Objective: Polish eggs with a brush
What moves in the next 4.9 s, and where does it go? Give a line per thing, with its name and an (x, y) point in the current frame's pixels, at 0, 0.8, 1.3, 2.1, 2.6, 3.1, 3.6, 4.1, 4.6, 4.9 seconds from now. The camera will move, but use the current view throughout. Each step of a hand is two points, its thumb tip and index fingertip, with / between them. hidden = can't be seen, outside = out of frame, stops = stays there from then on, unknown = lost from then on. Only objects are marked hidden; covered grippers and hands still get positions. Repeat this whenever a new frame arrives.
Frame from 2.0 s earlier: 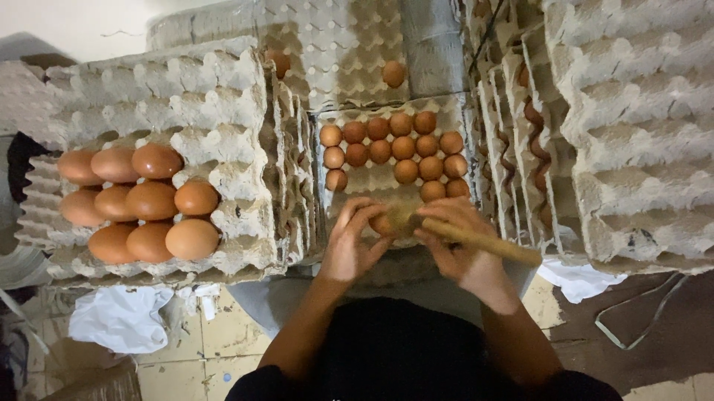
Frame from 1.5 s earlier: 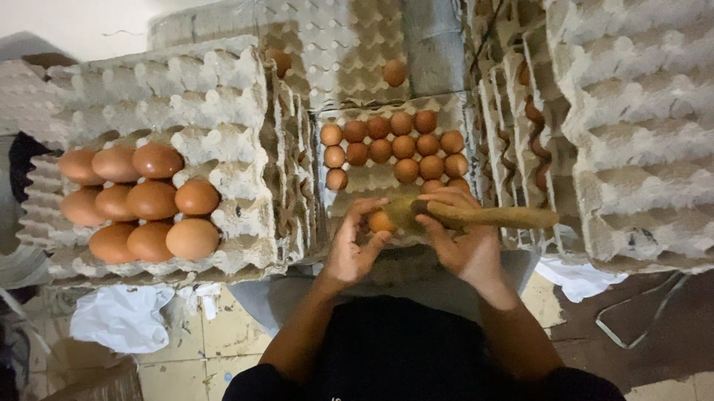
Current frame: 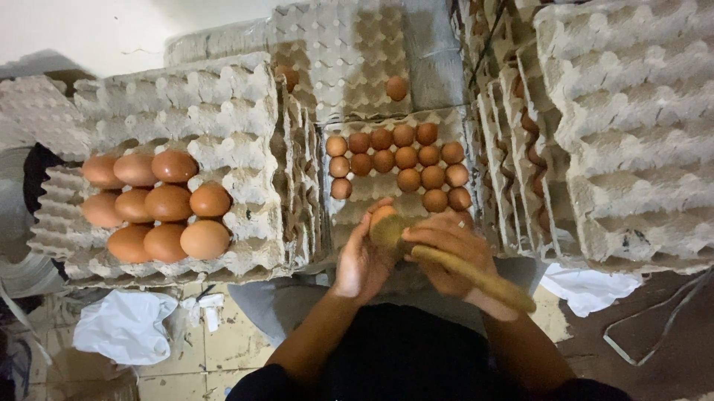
wooden-handled brush: (455, 264) (475, 243) (496, 246) (468, 237) (488, 233) (496, 225) (480, 227) (479, 228) (474, 234) (466, 243)
brown egg: (385, 219) (386, 221) (394, 230) (393, 228) (384, 225) (241, 299) (71, 248) (92, 245) stops
left hand: (369, 218)/(391, 200) (364, 213)/(390, 198) (393, 245)/(390, 211) (398, 245)/(393, 213) (376, 234)/(382, 209) (245, 336)/(219, 284) (84, 252)/(47, 241) (39, 288)/outside (378, 205)/(366, 188) (353, 188)/(336, 176)
right hand: (413, 249)/(406, 238) (421, 229)/(423, 215) (430, 234)/(433, 222) (412, 233)/(424, 222) (425, 227)/(429, 214) (448, 214)/(451, 203) (435, 220)/(437, 210) (436, 222)/(440, 213) (441, 224)/(449, 210) (437, 234)/(440, 227)

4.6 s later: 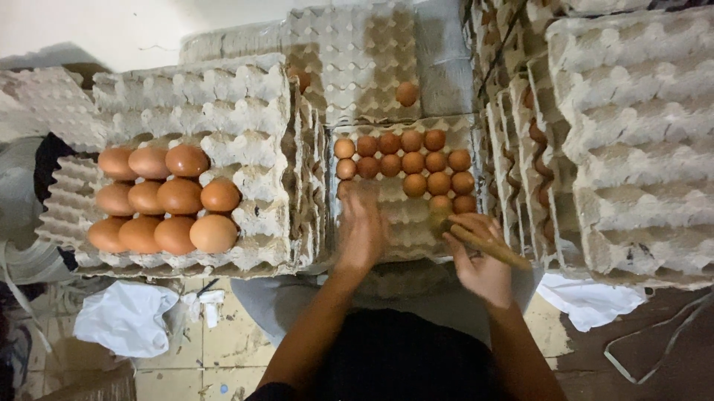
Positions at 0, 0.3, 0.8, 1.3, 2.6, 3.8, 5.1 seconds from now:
wooden-handled brush: (479, 242) (470, 250) (460, 251) (466, 242) (470, 252) (470, 252) (485, 239)
brown egg: (346, 189) (352, 189) (363, 188) (381, 203) (396, 221) (393, 219) (396, 225)
left hand: (385, 210)/(374, 192) (360, 193)/(344, 180) (363, 187)/(352, 178) (397, 219)/(369, 192) (400, 236)/(402, 204) (382, 217)/(400, 200) (402, 239)/(396, 208)
right hand: (446, 231)/(455, 218) (442, 241)/(445, 234) (429, 240)/(433, 233) (436, 232)/(440, 220) (427, 234)/(423, 228) (425, 232)/(431, 215) (429, 226)/(439, 218)

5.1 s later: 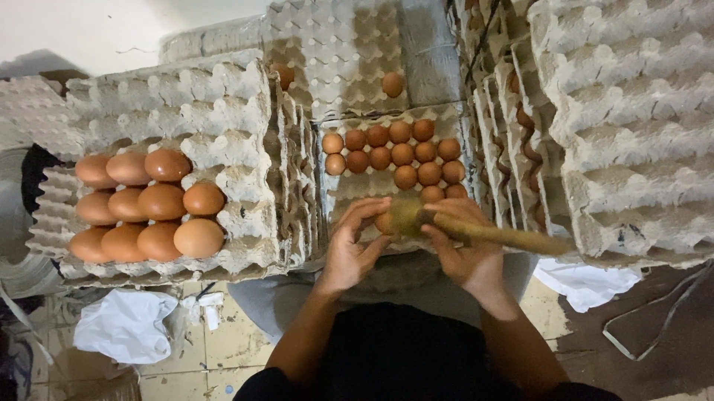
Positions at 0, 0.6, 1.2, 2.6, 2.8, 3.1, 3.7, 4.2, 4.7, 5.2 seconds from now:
wooden-handled brush: (477, 232) (474, 229) (467, 239) (443, 242) (447, 243) (468, 248) (478, 255) (462, 248) (468, 249) (499, 245)
brown egg: (388, 221) (383, 213) (385, 218) (192, 162) (187, 158) (205, 167) stops
brown egg: (405, 177) (405, 177) (405, 177) (405, 177) (405, 177) (405, 177) (405, 177) (377, 198) (384, 208) (399, 224)
left hand: (394, 234)/(387, 203) (373, 220)/(376, 194) (376, 218)/(391, 201) (196, 166)/(201, 169) (202, 173)/(186, 137) (379, 274)/(377, 250) (408, 197)/(407, 172) (364, 194)/(364, 181) (403, 221)/(375, 197) (412, 238)/(399, 208)
right hand: (421, 221)/(430, 212) (408, 225)/(423, 217) (418, 222)/(424, 204) (412, 239)/(410, 224) (415, 238)/(414, 222) (432, 233)/(437, 223) (440, 244)/(448, 242) (429, 234)/(433, 223) (433, 232)/(440, 230) (444, 227)/(449, 210)

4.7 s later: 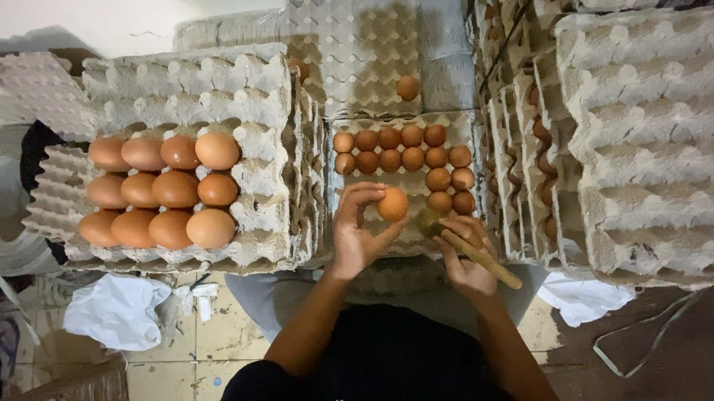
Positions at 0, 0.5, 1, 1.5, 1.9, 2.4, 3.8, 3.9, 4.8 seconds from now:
wooden-handled brush: (470, 252) (503, 249) (465, 252) (474, 246) (468, 254) (460, 265) (466, 264) (470, 261) (466, 253)
brown egg: (392, 204) (405, 221) (400, 222) (394, 218) (395, 210) (396, 208) (396, 214) (396, 214) (396, 225)
left hand: (406, 220)/(381, 194) (414, 237)/(404, 207) (404, 235)/(403, 205) (381, 218)/(401, 195) (380, 208)/(404, 189) (378, 204)/(399, 186) (379, 212)/(402, 200) (381, 212)/(404, 196) (397, 234)/(397, 209)
right hand: (435, 233)/(442, 231) (448, 228)/(455, 211) (418, 246)/(419, 234) (425, 228)/(432, 222) (425, 234)/(431, 213) (413, 249)/(415, 229) (423, 241)/(426, 226) (427, 239)/(424, 228) (417, 241)/(425, 235)

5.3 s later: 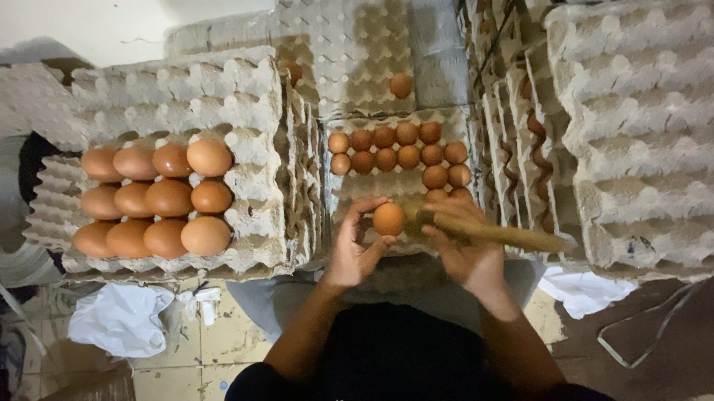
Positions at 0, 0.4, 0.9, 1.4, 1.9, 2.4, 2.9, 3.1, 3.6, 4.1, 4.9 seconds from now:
wooden-handled brush: (483, 232) (483, 262) (469, 254) (473, 235) (466, 241) (464, 243) (468, 246) (508, 253) (504, 263) (505, 263) (478, 267)
brown egg: (388, 219) (383, 216) (378, 217) (323, 260) (204, 216) (240, 198) stops
brown egg: (436, 198) (436, 198) (436, 198) (436, 198) (436, 198) (436, 198) (436, 198) (436, 198) (436, 198) (412, 196) (391, 209)
left hand: (394, 236)/(381, 201) (379, 225)/(378, 199) (372, 221)/(375, 201) (338, 284)/(316, 242) (240, 221)/(184, 198) (257, 210)/(230, 188) (258, 214)/(218, 170) (290, 319)/(272, 293) (435, 221)/(437, 191) (412, 196)/(406, 183) (402, 227)/(390, 190)
right hand: (418, 224)/(430, 216) (423, 244)/(426, 228) (424, 239)/(424, 233) (429, 225)/(431, 210) (424, 232)/(427, 217) (425, 232)/(427, 218) (430, 234)/(432, 218) (464, 226)/(476, 208) (464, 232)/(476, 218) (467, 234)/(476, 219) (424, 244)/(425, 233)

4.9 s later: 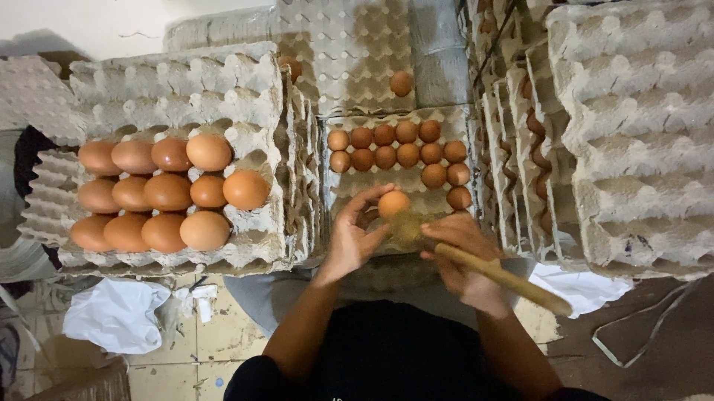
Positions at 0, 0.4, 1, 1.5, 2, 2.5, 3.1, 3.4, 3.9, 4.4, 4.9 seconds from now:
wooden-handled brush: (480, 265) (468, 267) (471, 250) (466, 250) (436, 278) (462, 248) (455, 252) (466, 249) (458, 249) (461, 260) (496, 236)
brown egg: (394, 206) (397, 215) (390, 220) (387, 219) (386, 212) (389, 215) stops
left hand: (404, 225)/(391, 188) (397, 231)/(396, 201) (388, 232)/(392, 195) (367, 210)/(390, 191) (365, 204)/(392, 194) (372, 209)/(395, 196) (372, 210)/(391, 194) (374, 212)/(391, 195) (369, 209)/(390, 193) (378, 213)/(400, 205) (392, 233)/(391, 197)
right hand: (426, 242)/(427, 231) (418, 251)/(414, 242) (411, 243)/(416, 226) (414, 230)/(419, 213) (414, 252)/(402, 239) (425, 225)/(420, 221) (415, 238)/(411, 234) (417, 237)/(415, 225) (418, 232)/(419, 213) (420, 239)/(415, 225) (434, 225)/(441, 212)

